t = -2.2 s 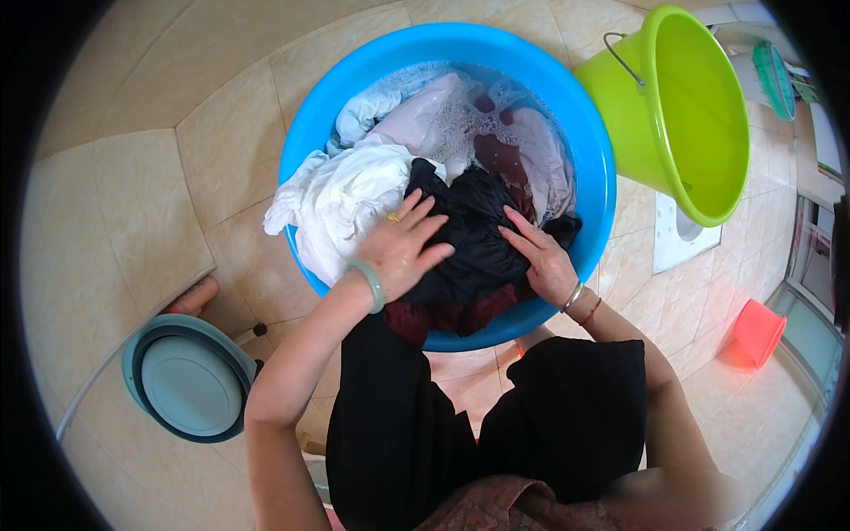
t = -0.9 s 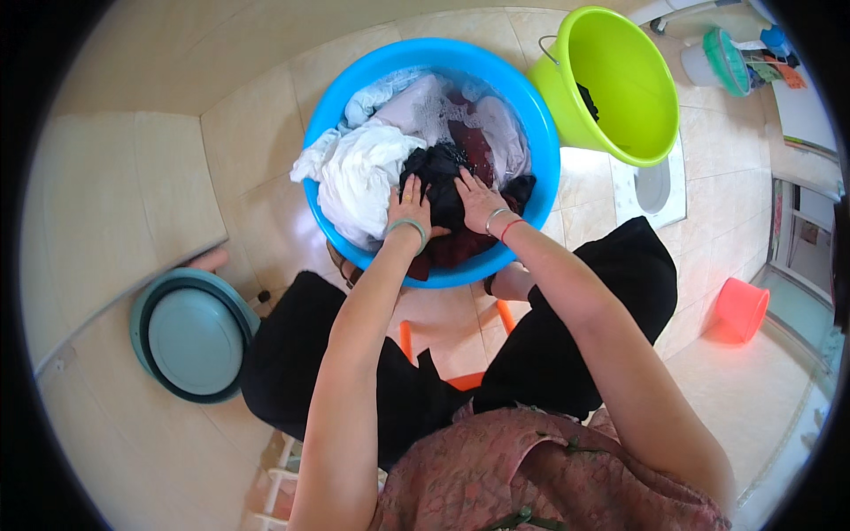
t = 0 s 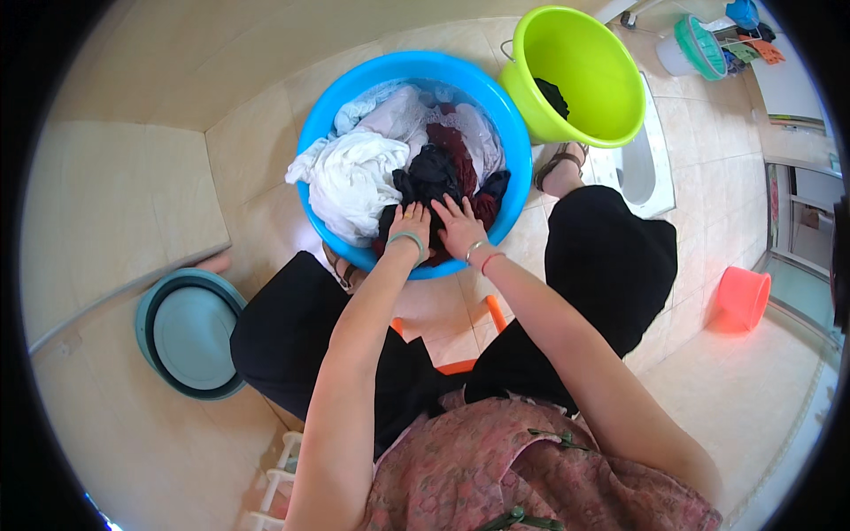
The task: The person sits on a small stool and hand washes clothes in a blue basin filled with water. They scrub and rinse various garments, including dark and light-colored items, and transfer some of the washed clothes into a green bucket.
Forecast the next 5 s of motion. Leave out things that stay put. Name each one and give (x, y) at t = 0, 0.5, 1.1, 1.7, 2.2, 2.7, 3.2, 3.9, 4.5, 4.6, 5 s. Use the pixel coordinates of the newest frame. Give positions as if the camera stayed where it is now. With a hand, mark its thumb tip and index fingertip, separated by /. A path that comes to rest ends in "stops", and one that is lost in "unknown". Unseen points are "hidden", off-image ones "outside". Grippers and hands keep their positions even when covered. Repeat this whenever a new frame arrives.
white garment: (353, 179) (353, 179) (353, 179) (357, 167) (406, 140) (408, 130) (416, 171) (397, 186) (429, 139) (424, 146) (420, 169)
black garment: (428, 183) (430, 188) (436, 176) (425, 191) (426, 210) (426, 210) (426, 210) (426, 210) (426, 210) hidden hidden
left hand: (430, 250)/(424, 205) (424, 247)/(418, 206) (411, 219)/(414, 196) (397, 193)/(388, 172) (374, 166)/(351, 125) (382, 151)/(366, 120) (452, 253)/(461, 219) (424, 230)/(402, 240) (369, 215)/(361, 214) (362, 221)/(352, 221) (394, 175)/(390, 162)
right hand: (444, 232)/(437, 202) (430, 275)/(433, 248) (424, 233)/(425, 216) (431, 209)/(429, 185) (435, 160)/(439, 130) (483, 109)/(478, 105) (467, 178)/(476, 155) (445, 121)/(445, 124) (552, 64)/(531, 51) (548, 79)/(530, 68) (512, 159)/(506, 157)

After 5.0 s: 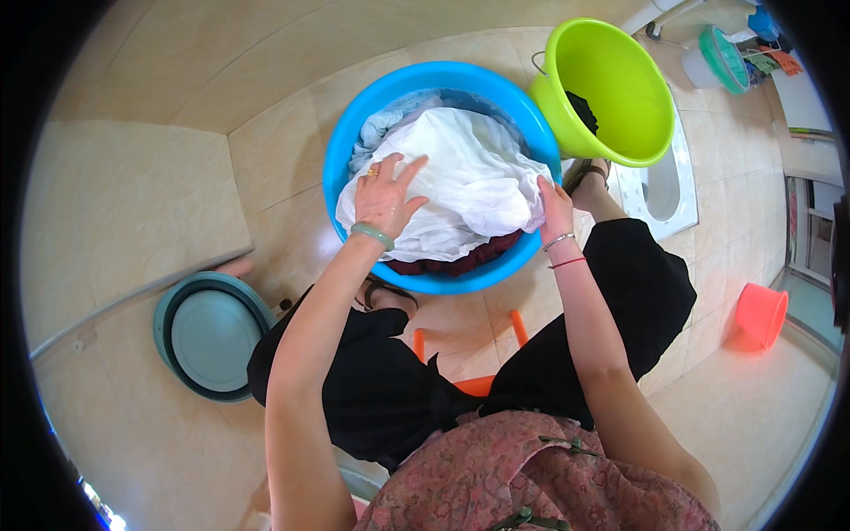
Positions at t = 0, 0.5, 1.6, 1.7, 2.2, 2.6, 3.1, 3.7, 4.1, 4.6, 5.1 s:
white garment: (448, 183) (441, 181) (420, 196) (419, 195) (420, 194) (412, 195) (427, 198) (453, 175) (447, 174) (445, 188) (444, 190)
left hand: (422, 191)/(418, 177) (405, 170)/(405, 159) (449, 184)/(465, 184) (449, 184)/(465, 183) (453, 187)/(468, 184) (447, 188)/(466, 187) (470, 199)/(478, 209) (394, 197)/(411, 202) (436, 172)/(460, 163) (455, 187)/(473, 185) (453, 199)/(470, 192)
right hand: (540, 176)/(534, 173) (496, 205)/(506, 192) (464, 168)/(467, 189) (466, 165)/(468, 184) (469, 160)/(476, 178) (454, 177)/(459, 193) (478, 171)/(483, 183) (544, 96)/(514, 87) (466, 214)/(470, 195) (471, 172)/(478, 185) (462, 177)/(469, 187)

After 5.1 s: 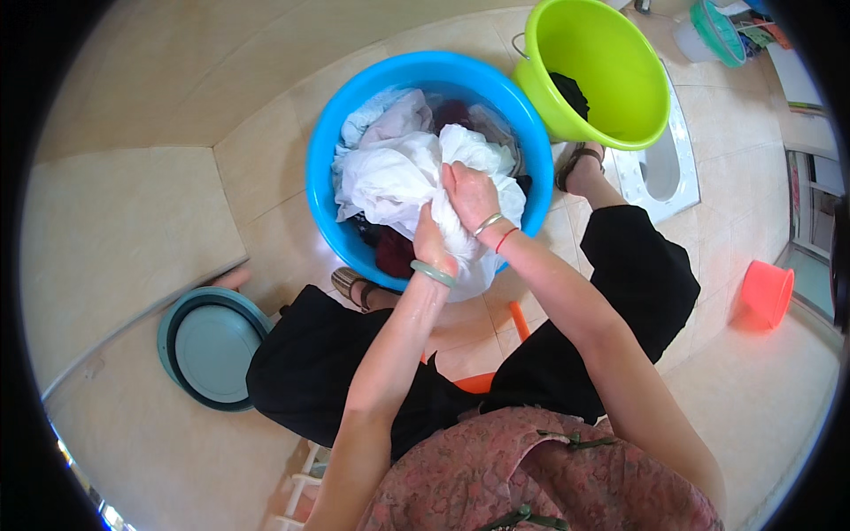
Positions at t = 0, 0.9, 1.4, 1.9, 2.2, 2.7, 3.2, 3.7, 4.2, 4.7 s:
white garment: (422, 189) (422, 189) (423, 189) (425, 190) (430, 175) (438, 170) (427, 169) (414, 173) (436, 181) (439, 174)
left hand: (433, 197)/(450, 188) (432, 204)/(450, 189) (434, 203)/(450, 191) (424, 185)/(437, 180) (469, 165)/(444, 171) (394, 187)/(389, 175) (393, 180)/(414, 168) (397, 204)/(421, 198) (430, 214)/(405, 209) (394, 145)/(371, 112)
right hand: (440, 173)/(448, 183) (438, 176)/(446, 185) (442, 170)/(453, 180) (458, 162)/(464, 169) (498, 113)/(496, 108) (494, 156)/(508, 143) (390, 247)/(401, 241) (395, 228)/(407, 232) (500, 175)/(503, 170) (454, 141)/(466, 130)

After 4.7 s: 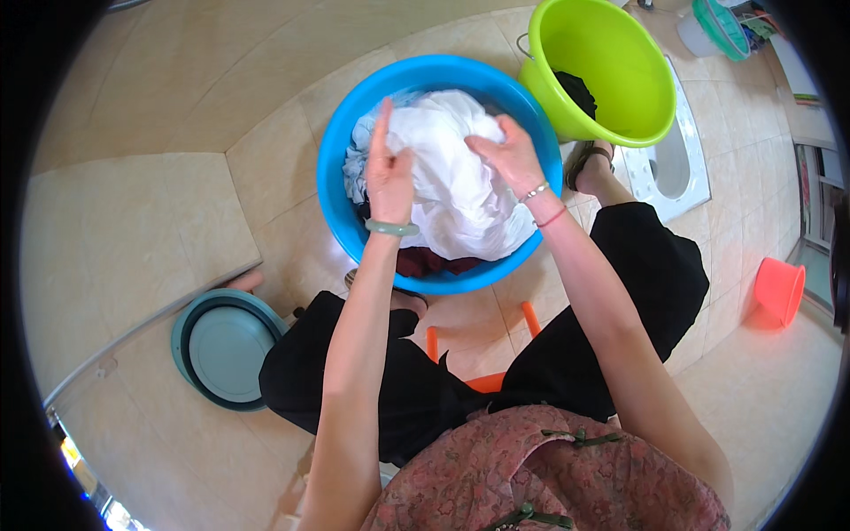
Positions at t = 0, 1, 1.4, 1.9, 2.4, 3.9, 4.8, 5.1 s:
white garment: (452, 173) (452, 191) (454, 196) (463, 174) (439, 188) (443, 206) (451, 188) (462, 202)
left hand: (407, 144)/(384, 112) (411, 187)/(429, 180) (444, 185)/(445, 193) (418, 262)/(413, 237) (382, 158)/(413, 148) (409, 186)/(382, 169) (467, 236)/(457, 198) (460, 227)/(445, 195)
right hand: (466, 140)/(478, 129) (403, 221)/(411, 222) (497, 140)/(489, 143) (487, 111)/(457, 105) (447, 170)/(451, 126) (469, 212)/(483, 178) (471, 224)/(476, 196) (473, 212)/(480, 187)

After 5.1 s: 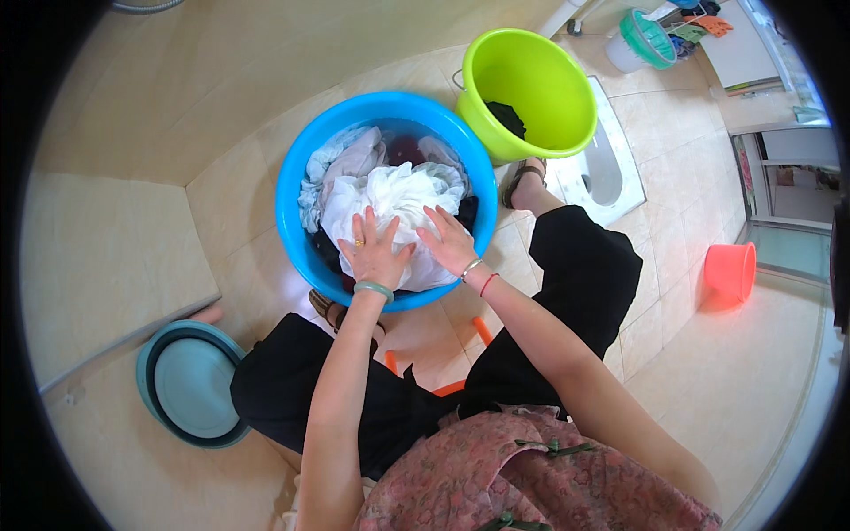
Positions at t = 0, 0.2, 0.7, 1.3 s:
left hand: (409, 246)/(394, 218) (400, 211)/(393, 191) (367, 156)/(379, 147) (370, 157)/(393, 153)
right hand: (420, 232)/(425, 210) (436, 196)/(426, 189) (473, 129)/(432, 139) (496, 136)/(447, 143)

